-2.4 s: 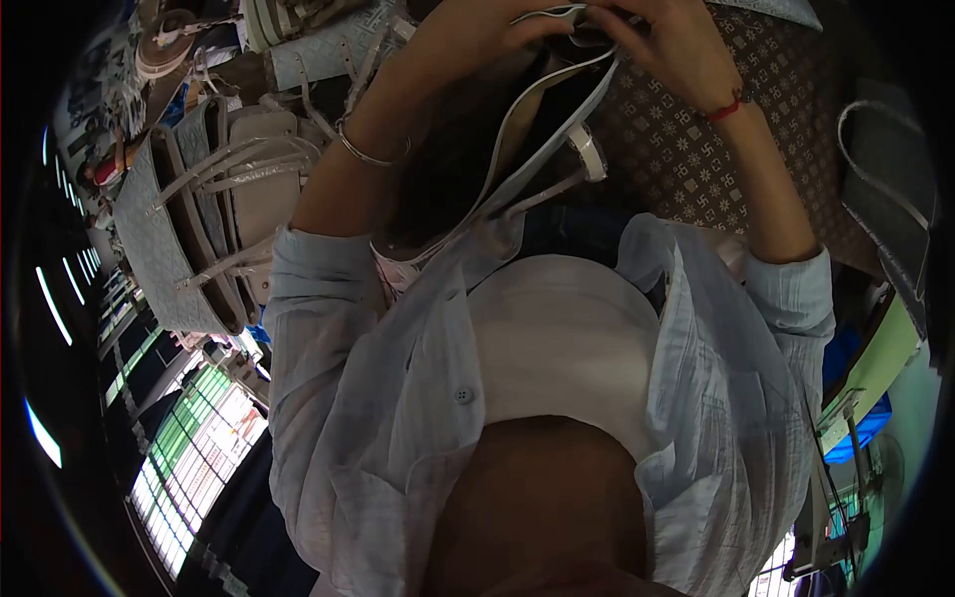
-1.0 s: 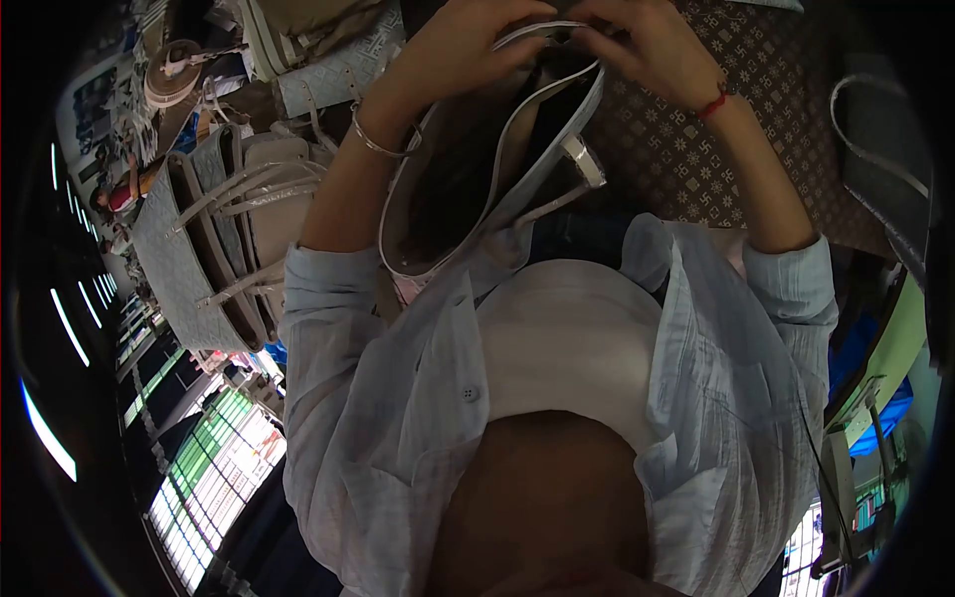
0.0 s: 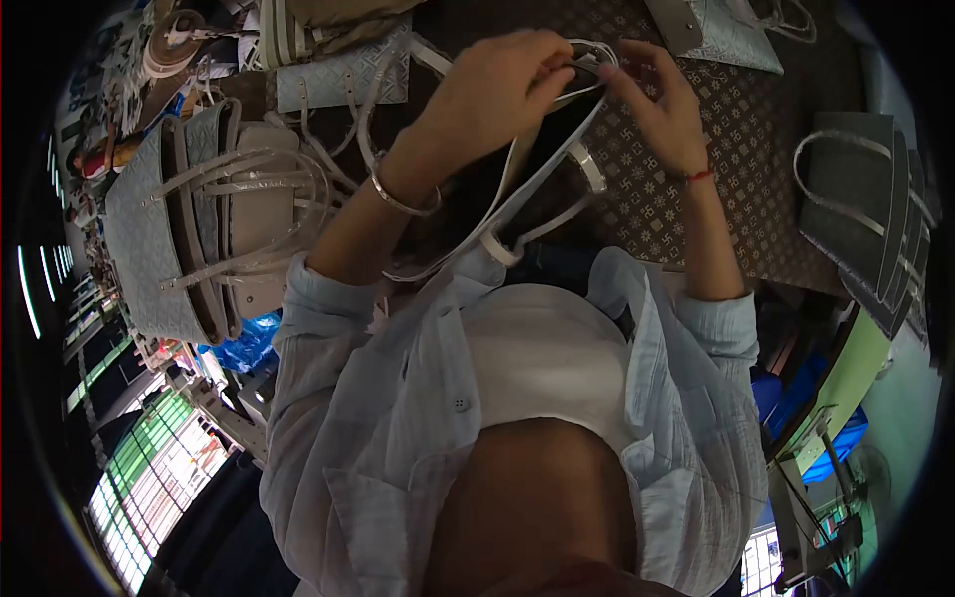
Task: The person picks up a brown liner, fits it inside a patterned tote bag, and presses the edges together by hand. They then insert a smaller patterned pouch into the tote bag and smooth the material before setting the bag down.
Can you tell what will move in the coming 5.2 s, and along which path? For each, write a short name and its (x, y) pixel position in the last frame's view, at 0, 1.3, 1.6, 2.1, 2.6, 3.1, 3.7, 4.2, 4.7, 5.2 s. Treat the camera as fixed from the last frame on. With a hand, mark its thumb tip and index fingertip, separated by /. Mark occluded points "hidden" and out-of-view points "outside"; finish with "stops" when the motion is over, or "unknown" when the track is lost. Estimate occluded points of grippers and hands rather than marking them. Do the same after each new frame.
silver patterned tote bag: (504, 167) (514, 161) (516, 157) (515, 160) (515, 157) (513, 159) (514, 160) (493, 162) (485, 167) (483, 171)
brown bag liner: (485, 167) hidden hidden hidden hidden hidden hidden (486, 148) stops
right hand: (607, 76)/(618, 48) (598, 132)/(604, 59) (598, 132)/(605, 58) (613, 122)/(618, 49) (590, 132)/(595, 57) (585, 138)/(587, 65) (597, 141)/(593, 69) (611, 81)/(574, 63) (649, 175)/(642, 158) (589, 168)/(574, 151)

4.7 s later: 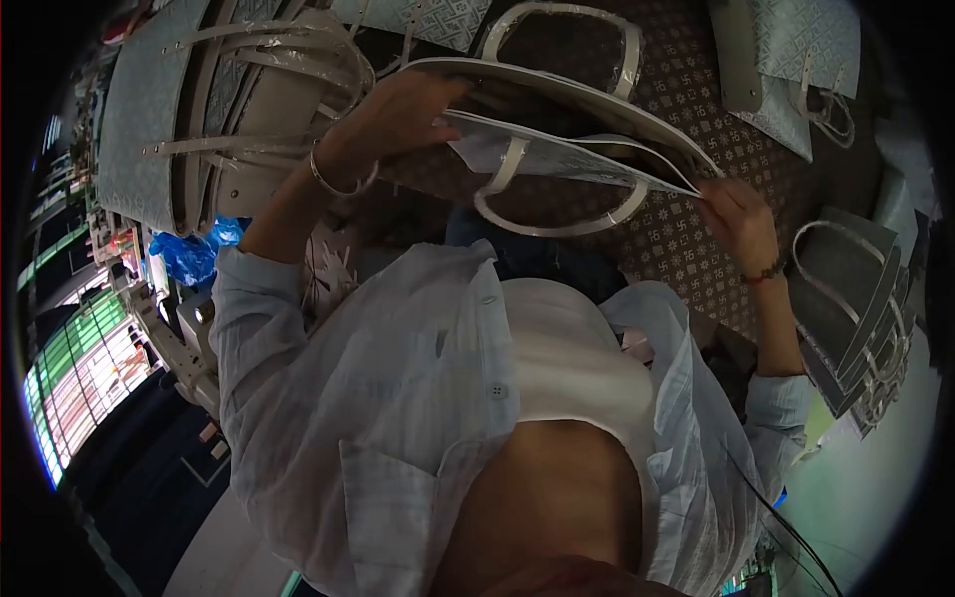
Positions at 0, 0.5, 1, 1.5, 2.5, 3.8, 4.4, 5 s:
silver patterned tote bag: (555, 137) (551, 140) (546, 149) (548, 164) (569, 178) (562, 170) (566, 155) (564, 160)
brown bag liner: (561, 113) (560, 114) (558, 126) (546, 140) (567, 163) (561, 145) (568, 125) (569, 132)
left hand: (452, 135)/(461, 93) (552, 165)/(546, 162) (560, 121)/(560, 113) (551, 202)/(562, 156) (538, 281)/(550, 272) (537, 207)/(530, 185) (547, 180)/(539, 161) (544, 174)/(539, 163)
right hand: (697, 203)/(698, 186) (648, 176)/(639, 156) (645, 199)/(622, 180) (628, 174)/(599, 148) (617, 127)/(609, 109) (653, 225)/(630, 205) (593, 189)/(608, 186) (597, 184)/(610, 186)

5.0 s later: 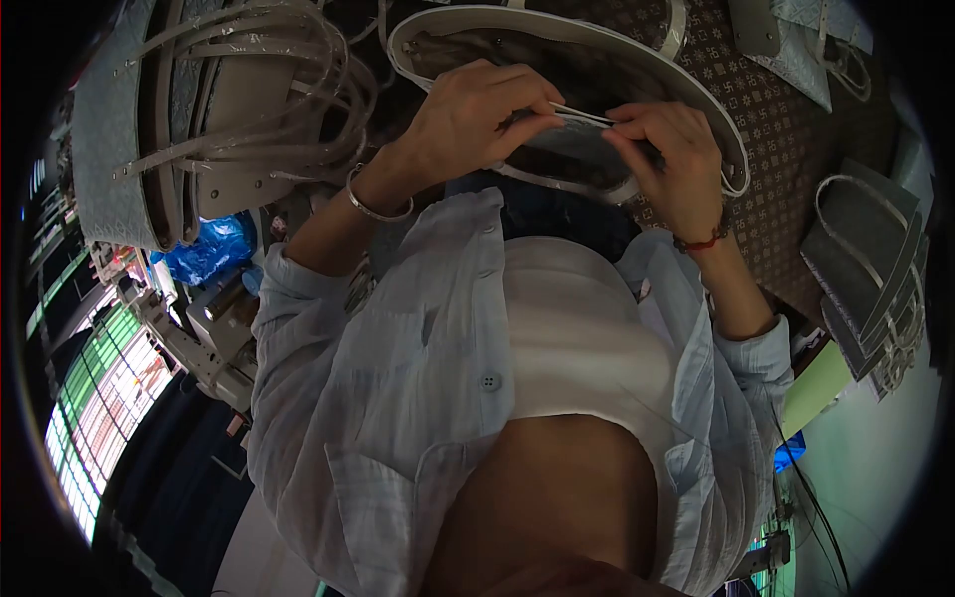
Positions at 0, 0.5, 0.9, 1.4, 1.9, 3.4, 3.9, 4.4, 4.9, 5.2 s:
silver patterned tote bag: (570, 110) (571, 109) (574, 99) (576, 92) (587, 67) (574, 94) (574, 90) (578, 79) (566, 67) (570, 75)
brown bag liner: (573, 78) (574, 74) (577, 64) (585, 54) (616, 3) (577, 63) (577, 59) (584, 42) (568, 27) (573, 36)
left hand: (548, 127)/(542, 115) (548, 125)/(539, 112) (555, 113)/(539, 97) (563, 101)/(543, 84) outside (553, 110)/(546, 98) (555, 103)/(548, 93) (560, 84)/(551, 69) (500, 54)/(529, 7) (502, 74)/(542, 58)
right hand: (611, 136)/(627, 137) (611, 131)/(629, 133) (616, 123)/(632, 124) (624, 101)/(635, 101) (651, 39)/(648, 39) (621, 126)/(634, 127) (623, 115)/(635, 118) (594, 93)/(600, 62) (587, 84)/(590, 68) (577, 85)/(573, 66)

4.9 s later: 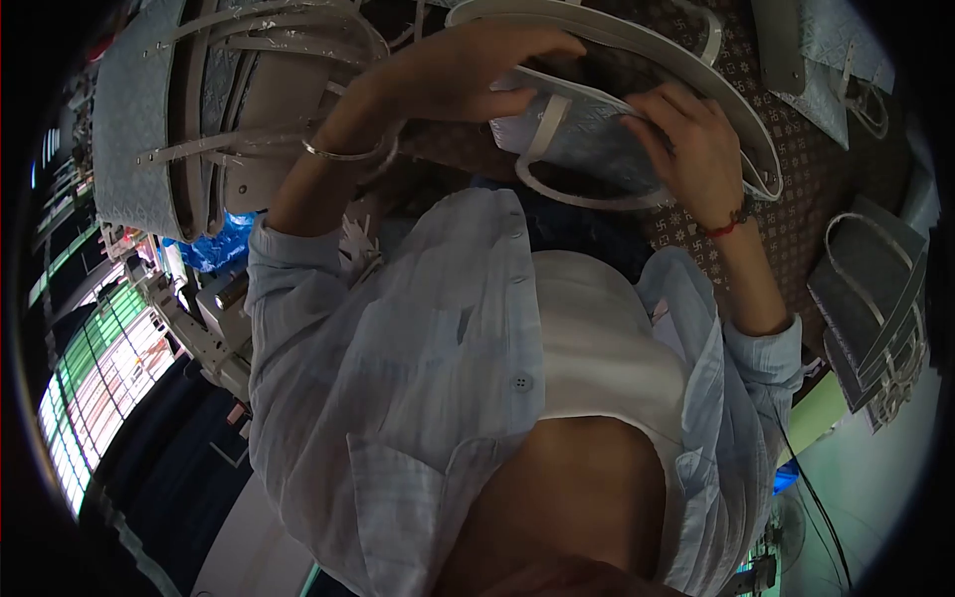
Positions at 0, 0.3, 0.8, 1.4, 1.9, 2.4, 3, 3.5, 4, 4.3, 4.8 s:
silver patterned tote bag: (609, 104) (610, 111) (579, 157) (591, 164) (627, 157) (625, 149) (628, 148) (625, 146) (621, 145) (623, 144) (642, 151)
brown bag liner: (615, 66) (617, 73) (580, 128) (593, 145) (631, 141) (633, 133) (636, 132) (632, 131) (625, 128) (628, 127) (643, 137)
left hand: (549, 86)/(582, 44) (546, 102)/(584, 90) (539, 168)/(556, 156) (446, 168)/(457, 157) (658, 198)/(676, 130) (664, 216)/(688, 175) (665, 218)/(688, 183) (662, 213)/(684, 181) (656, 215)/(689, 187) (654, 206)/(687, 189) (693, 222)/(708, 191)
right hand: (625, 121)/(629, 105) (617, 122)/(614, 103) (588, 174)/(569, 152) (583, 200)/(569, 178) (732, 232)/(751, 188) (710, 212)/(718, 177) (709, 213)/(716, 186) (710, 212)/(719, 186) (709, 213)/(717, 191) (710, 213)/(715, 192) (724, 220)/(731, 189)

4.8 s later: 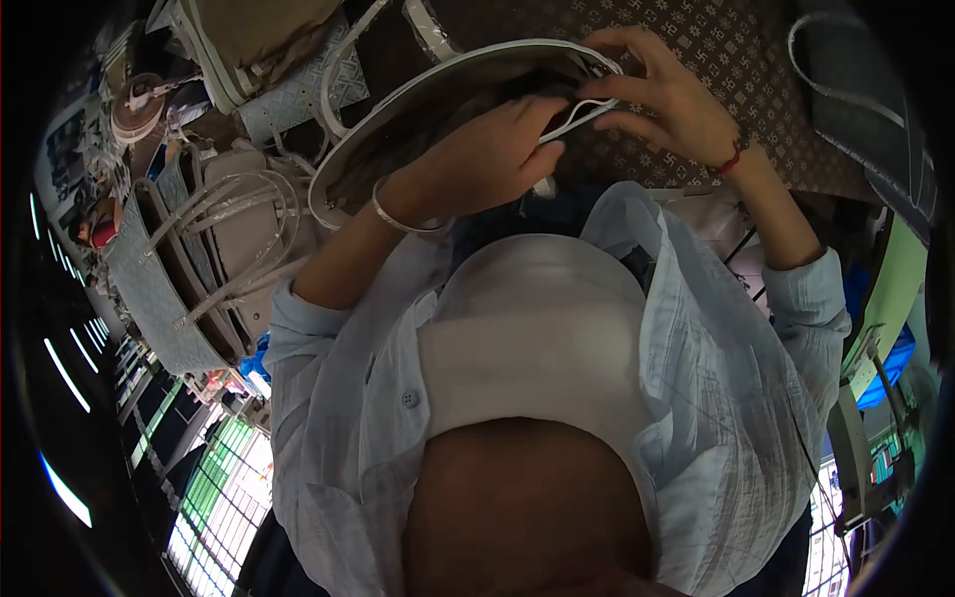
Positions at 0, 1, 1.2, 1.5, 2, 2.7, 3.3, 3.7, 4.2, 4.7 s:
silver patterned tote bag: (466, 131) (472, 130) (476, 128) (477, 128) (489, 145) (476, 143) (479, 135) (460, 140) (440, 134) (431, 150)
brown bag liner: (457, 119) (461, 118) (465, 115) (466, 115) (474, 152) (464, 138) (467, 128) (451, 134) (433, 129) (425, 145)
left hand: (563, 155)/(566, 112) (574, 132)/(589, 105) (584, 137)/(595, 102) (588, 134)/(597, 103) (593, 178)/(601, 143) (594, 154)/(598, 135) (597, 149)/(602, 124) (585, 191)/(591, 181) (586, 184)/(581, 163) (567, 214)/(553, 198)
right hand: (608, 126)/(589, 92) (607, 120)/(598, 89) (620, 118)/(629, 54) (619, 118)/(620, 59) (625, 159)/(622, 95) (614, 139)/(602, 127) (622, 143)/(616, 117) (630, 177)/(611, 141) (603, 164)/(599, 136) (585, 190)/(577, 154)

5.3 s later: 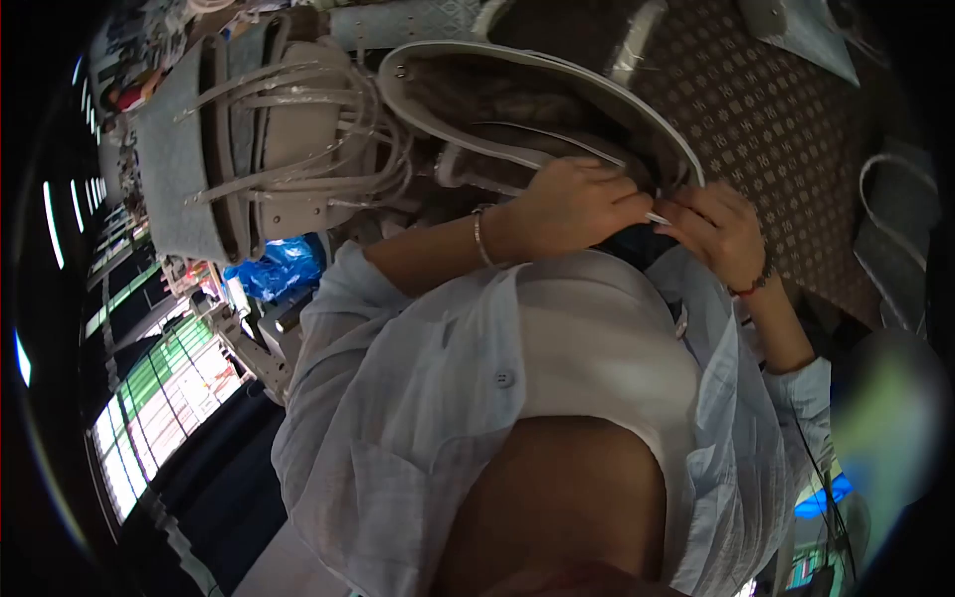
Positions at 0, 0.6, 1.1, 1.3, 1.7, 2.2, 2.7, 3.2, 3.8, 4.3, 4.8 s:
silver patterned tote bag: (540, 134) (555, 149) (551, 161) (541, 163) (530, 169) (532, 159) (539, 163) (571, 66) (644, 84) (643, 118) (630, 107)
brown bag liner: (537, 119) (556, 145) (550, 155) (540, 157) (526, 164) (523, 156) (533, 164) (563, 71) (660, 34) (665, 54) (663, 31)
left hand: (639, 221)/(633, 209) (507, 209)/(515, 191) (543, 235)/(555, 216) (520, 232)/(520, 208) (530, 92)/(544, 83) (537, 93)/(549, 94) (523, 104)/(535, 81) (513, 56)/(506, 57) (629, 49)/(623, 28) (622, 4)/outside outside
right hand: (660, 231)/(659, 204) (697, 198)/(694, 175) (625, 230)/(625, 213) (626, 232)/(618, 207) (577, 119)/(539, 100) (561, 126)/(544, 113) (578, 194)/(545, 178) (550, 37)/outside (700, 105)/(696, 90) (704, 91)/(695, 88) (683, 69)/(691, 65)

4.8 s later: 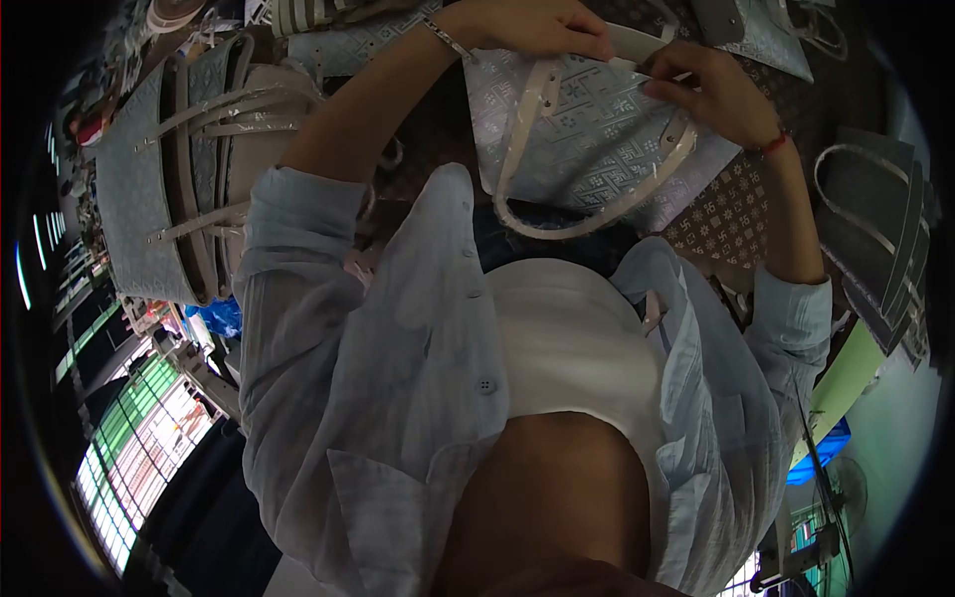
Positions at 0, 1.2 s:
left hand: (595, 1)/outside (578, 51)/(574, 41)

